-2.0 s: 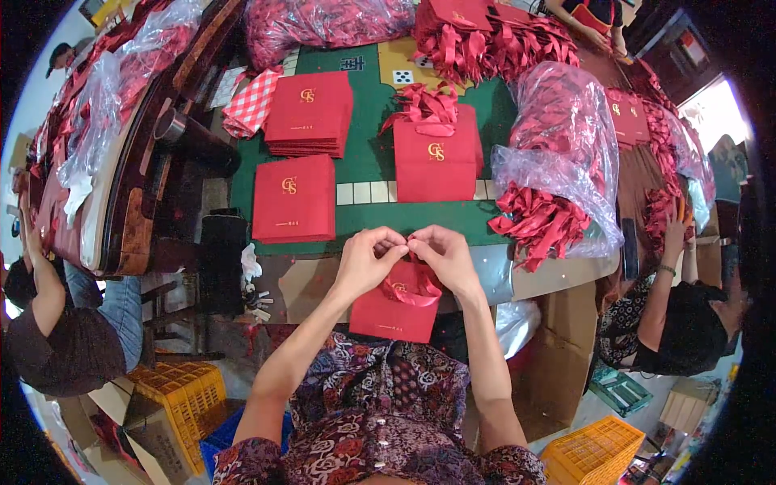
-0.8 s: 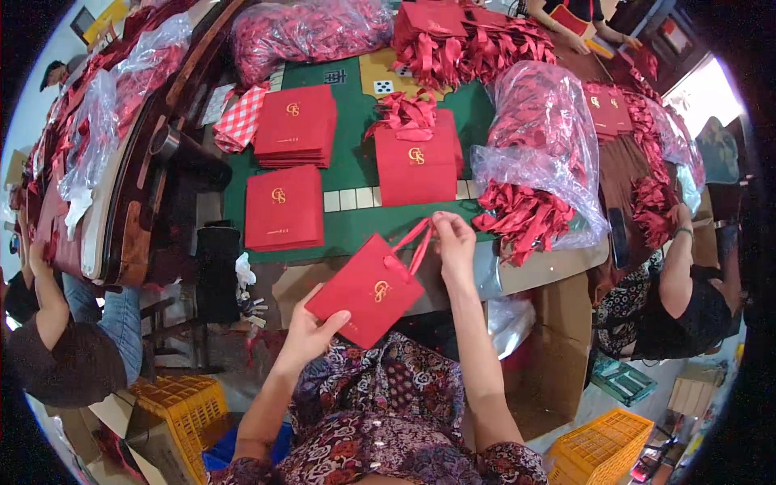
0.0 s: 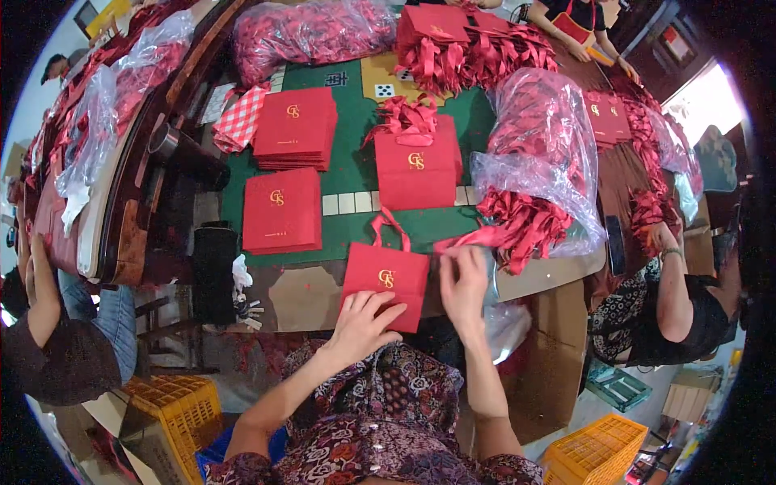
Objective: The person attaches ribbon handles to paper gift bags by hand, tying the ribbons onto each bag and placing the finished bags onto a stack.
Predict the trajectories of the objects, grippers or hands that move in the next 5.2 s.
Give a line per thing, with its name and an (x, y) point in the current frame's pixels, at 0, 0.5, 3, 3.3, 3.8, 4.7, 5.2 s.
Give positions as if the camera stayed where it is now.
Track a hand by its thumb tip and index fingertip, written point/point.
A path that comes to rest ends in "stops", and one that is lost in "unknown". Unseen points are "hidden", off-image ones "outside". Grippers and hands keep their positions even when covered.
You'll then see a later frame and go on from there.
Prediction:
red paper gift bag: (384, 286) (386, 281) (389, 300) (388, 302) (383, 294) (390, 300) (387, 300)
red satin ribbon: (469, 240) (408, 256) (396, 302) (405, 292) (403, 289) (391, 277) (385, 318)
left hand: (397, 336)/(404, 306) (388, 280)/(380, 271) (396, 275)/(400, 264) (397, 280)/(402, 269) (400, 284)/(406, 278) (391, 289)/(388, 282) (363, 279)/(363, 260)
right hand: (446, 259)/(450, 256) (394, 308)/(390, 298) (409, 269)/(417, 264) (415, 265)/(418, 265) (412, 262)/(412, 265) (394, 265)/(387, 265) (384, 279)/(388, 275)

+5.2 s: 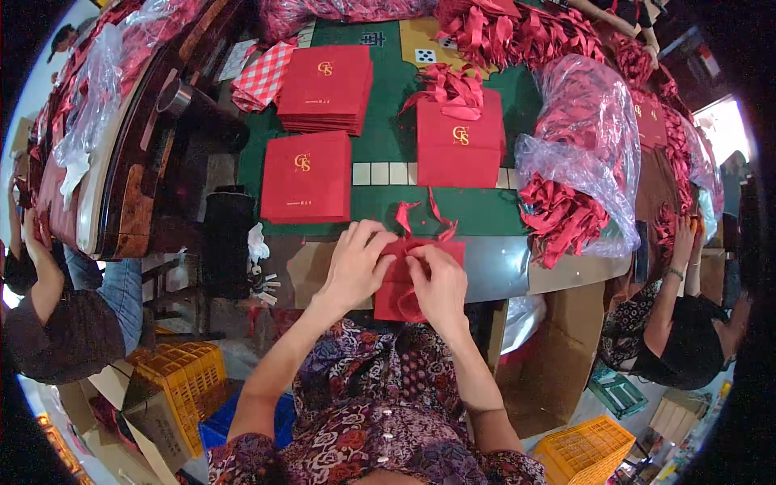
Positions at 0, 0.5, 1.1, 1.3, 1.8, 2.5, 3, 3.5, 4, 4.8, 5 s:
red paper gift bag: (412, 281) (409, 285) (409, 285) (411, 285) (416, 283) (421, 293) (422, 290) (429, 286) (430, 290) (428, 268) (426, 290)
red satin ribbon: (424, 212) (424, 213) (424, 213) (425, 214) (423, 212) (430, 213) (428, 220) (431, 212) (429, 212) (449, 204) (452, 218)
red satin ribbon: (409, 301) (408, 303) (409, 303) (408, 303) (411, 304) (422, 311) (421, 302) (427, 304) (432, 304) (444, 276) (453, 237)
left hand: (388, 257)/(391, 237) (391, 259)/(395, 244) (389, 255)/(393, 243) (389, 255)/(393, 245) (392, 255)/(394, 246) (400, 259)/(402, 252) (401, 242)/(396, 232) (417, 238)/(410, 227) (428, 250)/(425, 242) (412, 281)/(401, 235) (406, 304)/(397, 257)
right hand: (411, 259)/(416, 255) (408, 262)/(415, 259) (407, 262)/(414, 261) (409, 260)/(413, 259) (405, 254)/(413, 252) (415, 242)/(416, 247) (460, 220)/(462, 222) (453, 233)/(455, 234) (440, 237)/(441, 234) (465, 215)/(460, 219) (478, 195)/(473, 198)

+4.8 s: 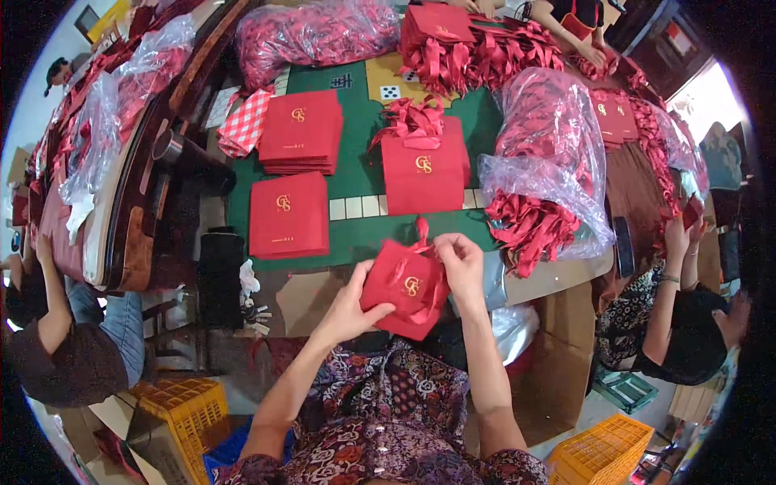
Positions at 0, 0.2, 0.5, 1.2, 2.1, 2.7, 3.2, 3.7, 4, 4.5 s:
red paper gift bag: (406, 290) (405, 309) (400, 314) (415, 179) stops
red paper gift bag: (289, 215) (289, 215) (289, 215) (289, 215) (305, 238) (375, 279) (388, 291) (391, 292) (391, 296) (393, 301)
red satin ribbon: (422, 229) (427, 242) (425, 237) (409, 127) hidden hidden hidden hidden hidden hidden
red satin ribbon: (424, 297) (429, 259) (424, 249) (411, 140) hidden hidden hidden hidden hidden hidden
left hand: (393, 303)/(379, 262) (389, 325)/(377, 282) (380, 327)/(369, 286) (400, 195)/(369, 164) (336, 283)/(334, 246) (375, 267)/(370, 234) (392, 279)/(389, 252) (390, 279)/(394, 257) (390, 276)/(398, 265) (390, 283)/(397, 271)
right hand: (438, 238)/(434, 242) (449, 217)/(445, 221) (450, 212)/(446, 210) (430, 274)/(432, 265) (458, 256)/(459, 250) (413, 270)/(413, 261) (408, 268)/(414, 264) (410, 269)/(416, 268) (408, 272)/(415, 270) (405, 274)/(411, 272)

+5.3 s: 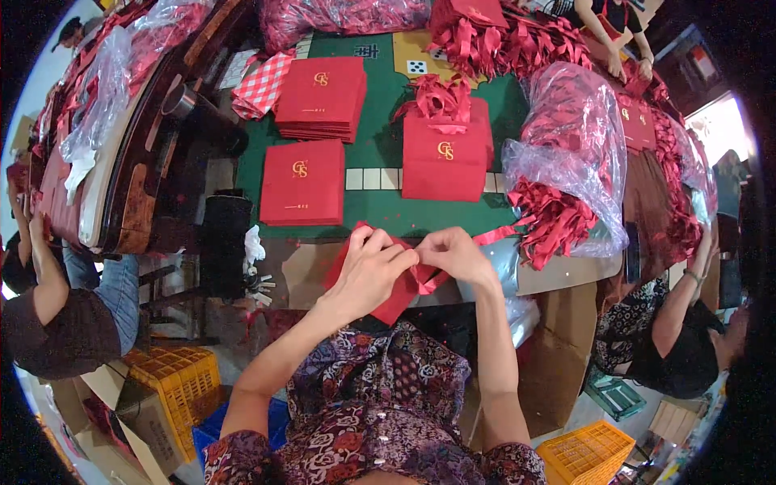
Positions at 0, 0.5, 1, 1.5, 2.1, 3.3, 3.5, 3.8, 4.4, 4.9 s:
red paper gift bag: (381, 276) (385, 288) (380, 283) (400, 270) (394, 272) (403, 275) stops
red satin ribbon: (432, 281) (432, 280) (427, 260) (423, 246) (412, 276) (446, 256) (451, 255) (456, 253) (451, 247) (439, 240)
left hand: (397, 268)/(411, 260) (398, 266)/(397, 255) (389, 250)/(382, 237) (404, 241)/(407, 226) (383, 305)/(384, 297) (377, 286)/(361, 250) (386, 276)/(370, 237) (388, 266)/(385, 235) (390, 259)/(390, 242) (382, 252)/(383, 243)
right hand: (418, 257)/(416, 259) (430, 244)/(432, 242) (425, 272)/(436, 276) (420, 252)/(413, 248) (440, 242)/(436, 239) (405, 264)/(408, 258) (411, 262)/(415, 253) (410, 259)/(416, 254) (405, 256)/(411, 252) (397, 258)/(404, 252)

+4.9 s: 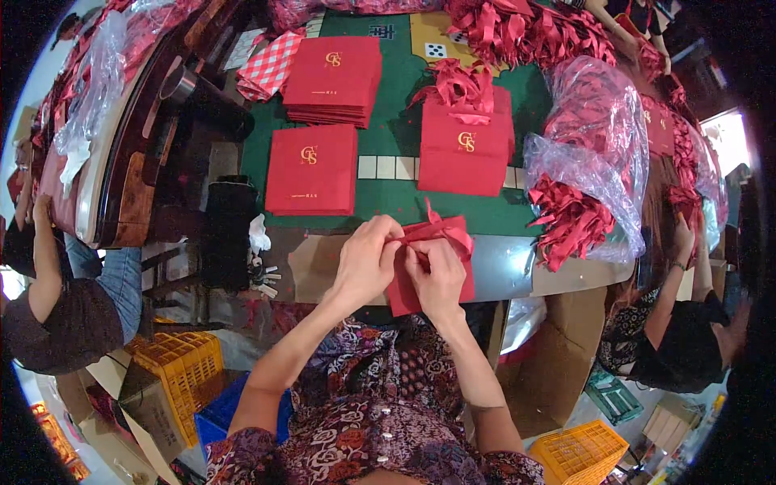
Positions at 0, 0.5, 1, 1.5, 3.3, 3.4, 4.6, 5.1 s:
red paper gift bag: (422, 268) (428, 271) (428, 285) (419, 288) (423, 263) (422, 257) (417, 249) (434, 271)
red satin ribbon: (456, 235) (466, 241) (429, 260) (446, 294) (446, 263) (446, 260) (442, 189) (451, 197)
left hand: (396, 245)/(397, 236) (407, 247)/(401, 238) (417, 257)/(413, 249) (413, 266)/(418, 259) (420, 256)/(410, 211) (416, 258)/(407, 215) (394, 280)/(413, 254) (438, 271)/(447, 243)
right hand: (411, 251)/(418, 246) (420, 255)/(423, 248) (432, 244)/(435, 242) (426, 253)/(424, 255) (473, 216)/(468, 216) (476, 215)/(471, 215) (531, 231)/(533, 218) (495, 251)/(499, 247)

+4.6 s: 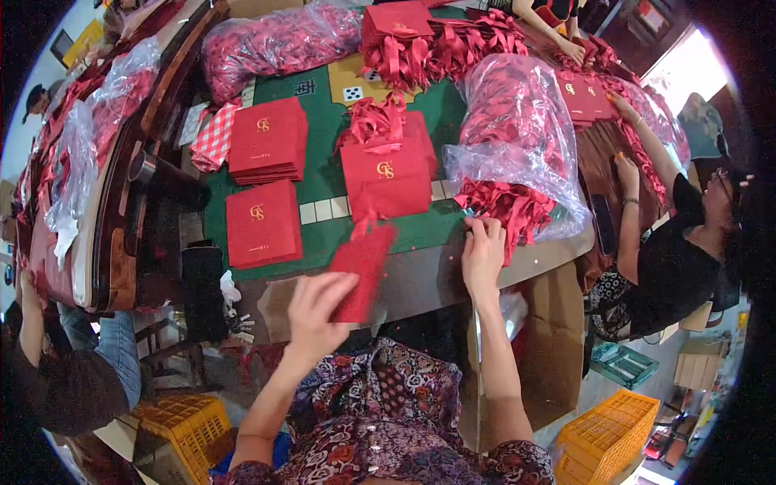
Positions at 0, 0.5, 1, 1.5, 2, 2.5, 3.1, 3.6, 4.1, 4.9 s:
red paper gift bag: (359, 274) (386, 291) (386, 303) (386, 303) (382, 309) (378, 303) (372, 296) (368, 289) (368, 289) (372, 295)
red satin ribbon: (367, 217) (385, 222) (383, 231) (395, 238) (398, 244) (402, 243) (381, 234) (383, 235) (383, 235) (390, 236)
red satin ribbon: hidden (470, 230) (462, 242) (461, 245) (461, 243) (462, 242) (410, 277) (411, 287) (391, 291) (418, 263)
left hand: (346, 306)/(352, 279) (390, 291)/(390, 264) (388, 282)/(390, 260) (390, 282)/(393, 268) (388, 290)/(391, 277) (397, 290)/(398, 281) (388, 267)/(380, 258) (420, 304)/(412, 277) (371, 312)/(372, 309) (354, 275)/(352, 253)
right hand: (472, 233)/(471, 221) (437, 260)/(440, 255) (404, 273)/(413, 269) (402, 274)/(415, 271) (403, 273)/(405, 270) (402, 276)/(400, 278) (420, 277)/(422, 276) (403, 258)/(405, 261) (407, 262)/(417, 248) (373, 276)/(380, 271)

